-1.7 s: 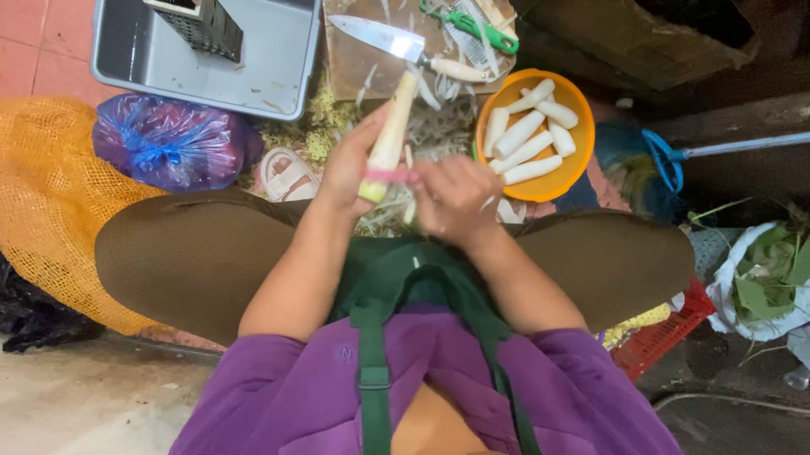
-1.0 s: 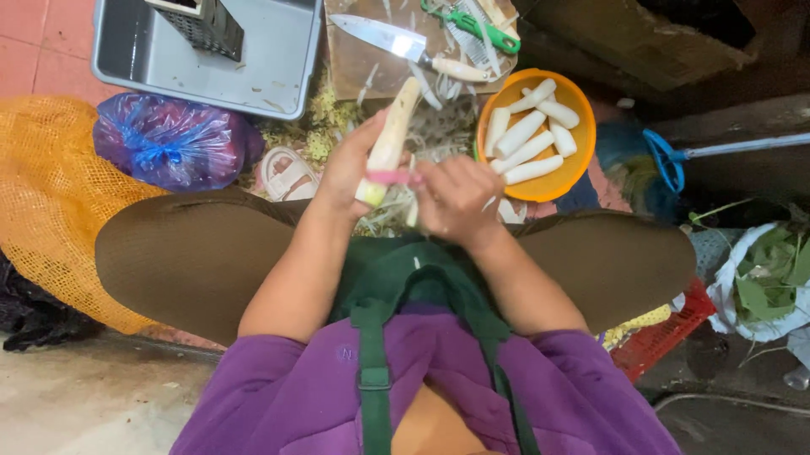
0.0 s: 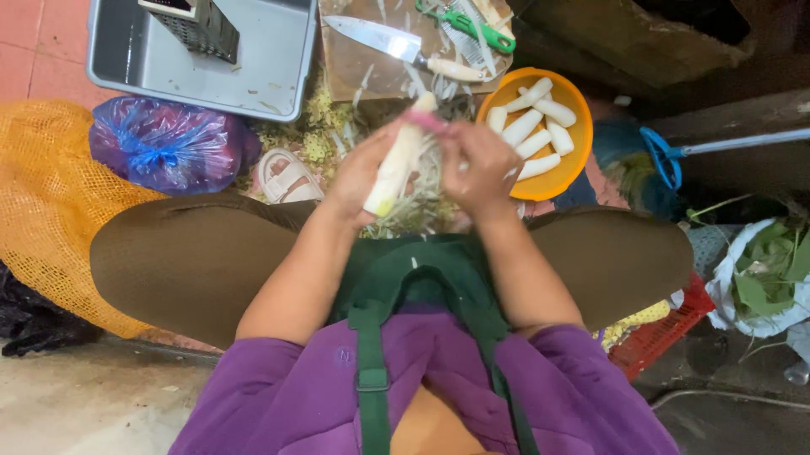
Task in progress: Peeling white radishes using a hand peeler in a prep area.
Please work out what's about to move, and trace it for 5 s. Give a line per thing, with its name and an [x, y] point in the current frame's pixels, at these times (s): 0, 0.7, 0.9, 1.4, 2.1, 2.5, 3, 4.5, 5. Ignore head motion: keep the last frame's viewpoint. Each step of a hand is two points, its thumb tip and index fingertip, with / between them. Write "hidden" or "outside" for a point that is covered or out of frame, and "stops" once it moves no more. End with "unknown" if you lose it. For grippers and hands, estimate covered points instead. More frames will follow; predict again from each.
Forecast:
slender tapered white radish: [400, 154] [393, 149] [395, 157] [391, 138] [408, 160] [394, 151] [389, 142] [414, 132] [402, 151]
pink hand peeler: [428, 123] [412, 144] [433, 108] [409, 146] [448, 88] [442, 110] [439, 112] [424, 127] [412, 136]
left hand: [394, 129]/[418, 111] [381, 119]/[409, 122] [388, 121]/[415, 126] [388, 115]/[410, 98] [398, 135]/[419, 114] [389, 123]/[406, 106] [381, 115]/[400, 103] [405, 129]/[409, 99] [392, 124]/[413, 117]
right hand: [446, 143]/[443, 138] [433, 152]/[435, 146] [450, 126]/[452, 121] [436, 155]/[436, 147] [464, 114]/[467, 110] [457, 132]/[460, 120] [423, 148]/[427, 135] [452, 142]/[451, 126] [439, 147]/[442, 136]

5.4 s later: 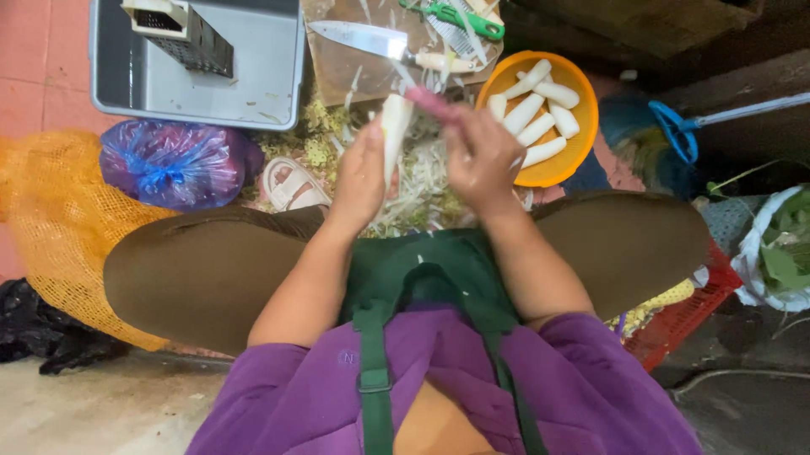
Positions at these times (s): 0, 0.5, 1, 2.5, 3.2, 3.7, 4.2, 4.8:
slender tapered white radish: [394, 139] [383, 151] [388, 161] [394, 162] [456, 112] [512, 107] [549, 107] [549, 107]
pink hand peeler: [430, 104] [389, 151] [447, 74] [453, 82] [548, 64] [584, 70] [430, 126] outside
left hand: [378, 129]/[400, 117] [360, 116]/[399, 137] [365, 130]/[393, 162] [387, 139]/[405, 126] [389, 136]/[397, 146] [425, 160]/[425, 137] [414, 149]/[412, 105] [433, 133]/[438, 96]
right hand: [451, 128]/[449, 114] [420, 154]/[417, 143] [460, 96]/[461, 81] [446, 109]/[440, 109] [507, 93]/[507, 78] [532, 93]/[553, 82] [437, 145]/[442, 133] outside

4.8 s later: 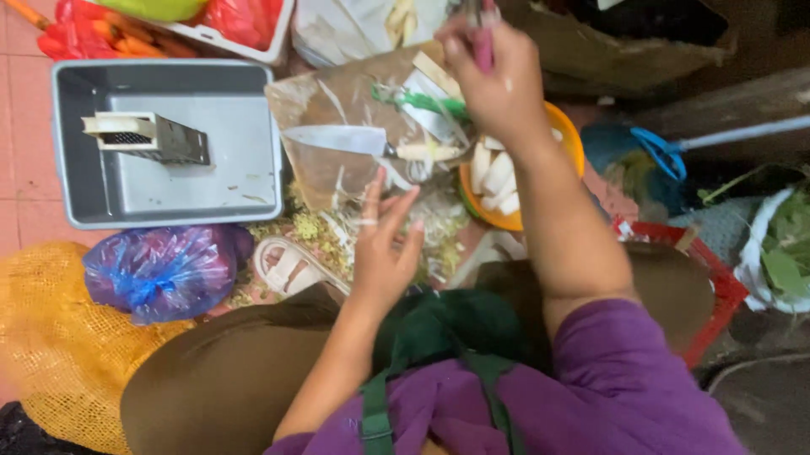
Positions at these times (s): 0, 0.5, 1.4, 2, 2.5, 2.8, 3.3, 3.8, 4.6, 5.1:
thick curved white radish: hidden outside hidden hidden [370, 18] [360, 197] [362, 218] [372, 234] [395, 256] [371, 245]
pink hand peeler: [482, 35] hidden hidden hidden hidden [363, 111] [416, 142] stops
kitchen knife with pale handle: [370, 143] [370, 143] [370, 143] [370, 143] [370, 143] [370, 143] [376, 163] [418, 219] [407, 233] [410, 223]
left hand: [418, 225]/[416, 190] [399, 188]/[393, 151] [388, 170]/[388, 138] [386, 180]/[381, 144] [388, 197]/[351, 163] [387, 210]/[346, 182] [373, 219]/[349, 200] [393, 239]/[358, 223] [409, 262]/[381, 248] [401, 257]/[379, 233]
right hand: [450, 42]/[445, 35] outside [380, 11]/[403, 7] unknown

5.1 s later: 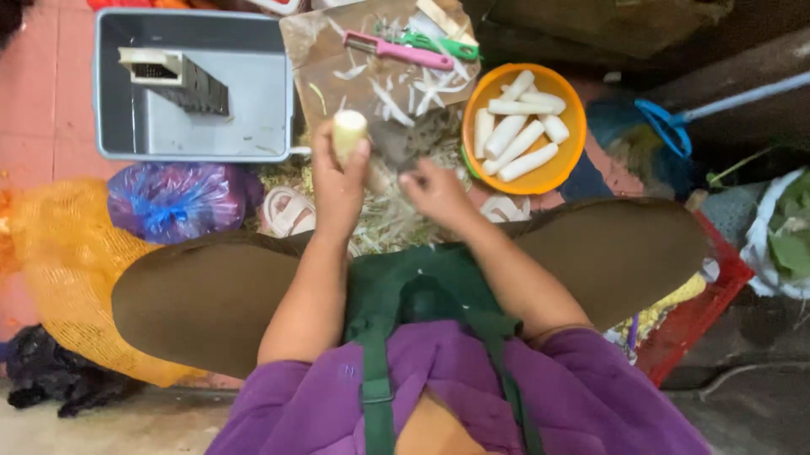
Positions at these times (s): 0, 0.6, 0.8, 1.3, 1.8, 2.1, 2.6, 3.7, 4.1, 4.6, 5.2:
thick curved white radish: [348, 136] [392, 188] [380, 170] [380, 161] [386, 164] [435, 171] [353, 137] [366, 143] [379, 161] [354, 147] [353, 150]
pink hand peeler: [400, 52] [400, 52] [400, 52] [400, 52] [400, 52] [400, 52] [380, 31] [365, 164] [410, 93] [358, 200] [392, 132]
kitchen knife with pale handle: [399, 152] [420, 117] [421, 122] [404, 141] [398, 136] [379, 116] [343, 79] stops
left hand: [375, 151]/[358, 129] [392, 155]/[407, 146] [391, 152]/[396, 140] [393, 165]/[382, 143] [398, 174]/[377, 148] [427, 182]/[410, 148] [329, 122]/[355, 118] [341, 127]/[371, 129] [356, 140]/[381, 125] [333, 129]/[363, 121] [336, 129]/[365, 115]
right hand: [405, 183]/[407, 176] [415, 155]/[417, 122] [433, 149]/[434, 114] [423, 162]/[421, 122] [418, 168]/[411, 136] [405, 177]/[405, 144] [406, 49]/[401, 36] [394, 172]/[388, 161] [426, 117]/[427, 108] [391, 194]/[382, 185] [413, 151]/[410, 142]

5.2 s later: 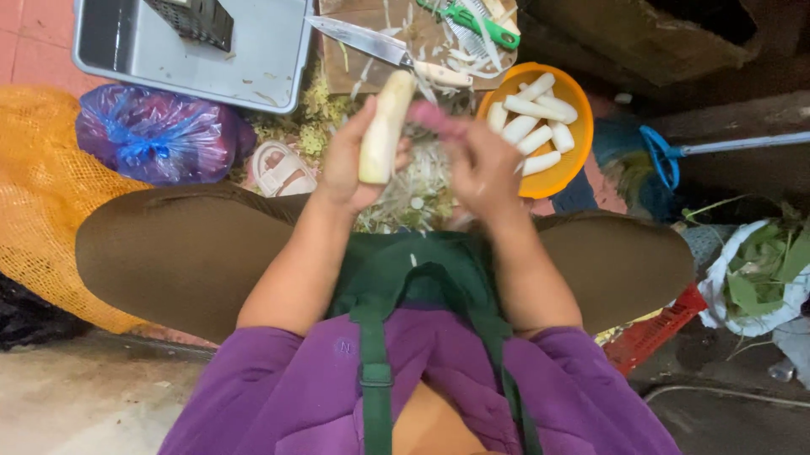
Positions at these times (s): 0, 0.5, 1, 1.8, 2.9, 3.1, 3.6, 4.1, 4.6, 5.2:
thick curved white radish: [383, 129] [406, 145] [386, 125] [388, 126] [401, 139] [410, 161] [394, 129] [416, 155] [404, 146] [393, 131]
pink hand peeler: [434, 119] [440, 116] [384, 184] [396, 185] [402, 173] [451, 107] [386, 191] [479, 88] [408, 169] [391, 192]
left hand: [373, 103]/[403, 96] [391, 116]/[427, 113] [369, 102]/[398, 88] [377, 105]/[398, 77] [387, 123]/[405, 85] [402, 140]/[427, 101] [380, 116]/[391, 78] [402, 137]/[424, 99] [394, 128]/[405, 87] [379, 115]/[389, 73]
right hand: [450, 142]/[449, 133] [455, 135]/[457, 126] [419, 182]/[414, 170] [430, 175]/[426, 163] [436, 173]/[429, 161] [464, 129]/[467, 116] [421, 190]/[410, 172] [482, 115]/[490, 103] [436, 178]/[432, 162] [430, 185]/[423, 175]

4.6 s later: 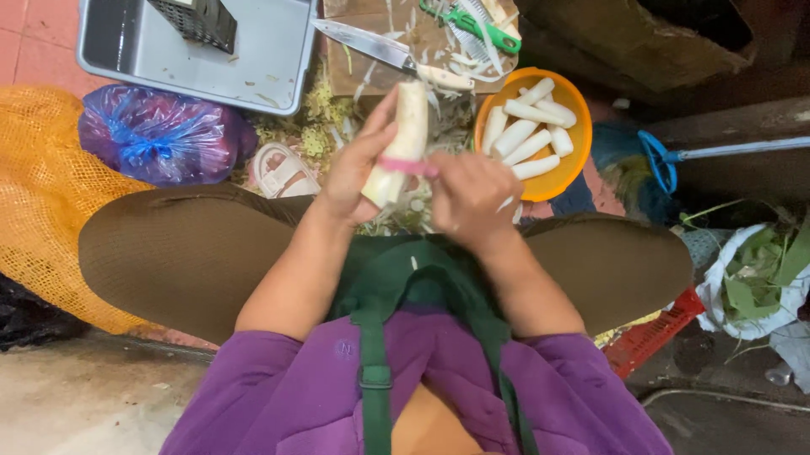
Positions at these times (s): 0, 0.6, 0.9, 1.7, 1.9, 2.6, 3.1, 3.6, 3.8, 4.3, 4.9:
thick curved white radish: [402, 144] [391, 130] [403, 143] [393, 131] [408, 148] [390, 128] [413, 159] [388, 128] [391, 129] [413, 158] [405, 157]
pink hand peeler: [406, 167] [390, 190] [408, 162] [386, 194] [431, 132] [385, 187] [455, 90] [388, 184] [388, 191] [473, 84] [429, 130]
left hand: [392, 126]/[403, 85] [377, 113]/[386, 71] [394, 125]/[401, 78] [378, 109]/[402, 79] [397, 126]/[420, 97] [376, 109]/[398, 79] [406, 132]/[431, 100] [374, 110]/[400, 93] [376, 110]/[405, 99] [398, 131]/[425, 116] [392, 127]/[423, 123]
right hand: [435, 176]/[430, 161] [429, 183]/[421, 173] [437, 170]/[433, 159] [417, 191]/[410, 175] [450, 152]/[448, 141] [418, 186]/[412, 173] [470, 115]/[476, 107] [414, 185]/[409, 169] [416, 194]/[411, 179] [478, 113]/[482, 103] [451, 146]/[451, 136]

